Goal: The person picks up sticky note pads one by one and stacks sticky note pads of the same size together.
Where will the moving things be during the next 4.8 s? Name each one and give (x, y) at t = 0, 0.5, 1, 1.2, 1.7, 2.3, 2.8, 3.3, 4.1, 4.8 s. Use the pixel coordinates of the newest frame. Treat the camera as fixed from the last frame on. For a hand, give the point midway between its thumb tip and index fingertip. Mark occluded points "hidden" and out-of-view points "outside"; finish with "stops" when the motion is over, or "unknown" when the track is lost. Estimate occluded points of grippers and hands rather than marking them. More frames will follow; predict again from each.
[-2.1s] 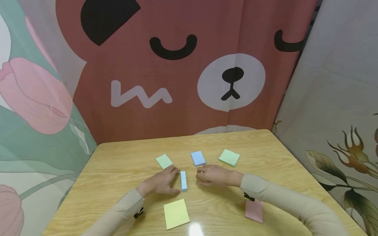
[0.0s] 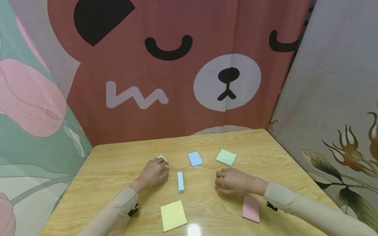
left hand: (170, 169) (169, 169) (168, 167) (167, 167) (166, 168) (165, 168) (163, 166) stops
right hand: (219, 189) (226, 196) (233, 202) (235, 204) (239, 211) (241, 213) (244, 213) stops

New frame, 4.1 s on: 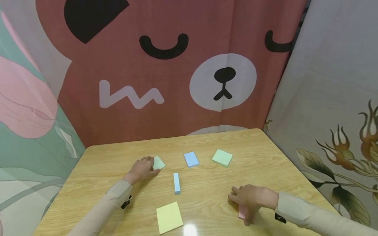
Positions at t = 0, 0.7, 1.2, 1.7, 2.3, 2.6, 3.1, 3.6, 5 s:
pink sticky note pad: (245, 210) (245, 210) (245, 210) (245, 210) (245, 208) (244, 207) (243, 205) (239, 203) (227, 198)
right hand: (241, 214) (241, 214) (242, 215) (242, 214) (242, 207) (241, 207) (239, 206) (236, 203) (223, 199)

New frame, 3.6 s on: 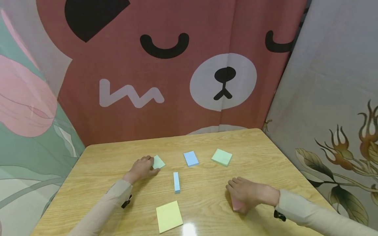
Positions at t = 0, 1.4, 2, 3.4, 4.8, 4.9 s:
pink sticky note pad: (239, 202) (227, 197) (219, 194) (209, 187) (197, 182) (197, 182)
right hand: (235, 202) (223, 198) (216, 194) (207, 187) (194, 183) (194, 183)

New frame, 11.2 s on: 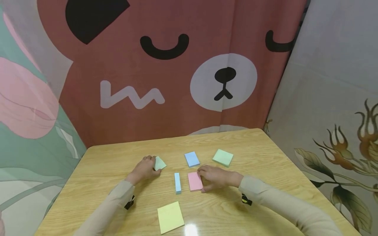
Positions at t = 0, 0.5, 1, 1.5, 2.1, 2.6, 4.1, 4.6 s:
small light green sticky note pad: (159, 163) (159, 164) (159, 163) (160, 162) (161, 162) (162, 161) (166, 160) (169, 161)
left hand: (160, 164) (159, 164) (159, 166) (160, 165) (161, 165) (163, 164) (167, 162) (169, 163)

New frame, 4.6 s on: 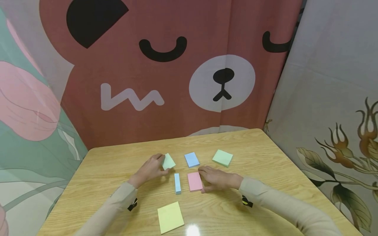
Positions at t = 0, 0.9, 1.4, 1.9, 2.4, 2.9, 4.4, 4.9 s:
small light green sticky note pad: (168, 161) (173, 163) (178, 166) (183, 170) (188, 173) (193, 176) (195, 180) (194, 180)
left hand: (169, 163) (174, 165) (179, 167) (184, 171) (189, 174) (196, 178) (197, 182) (195, 181)

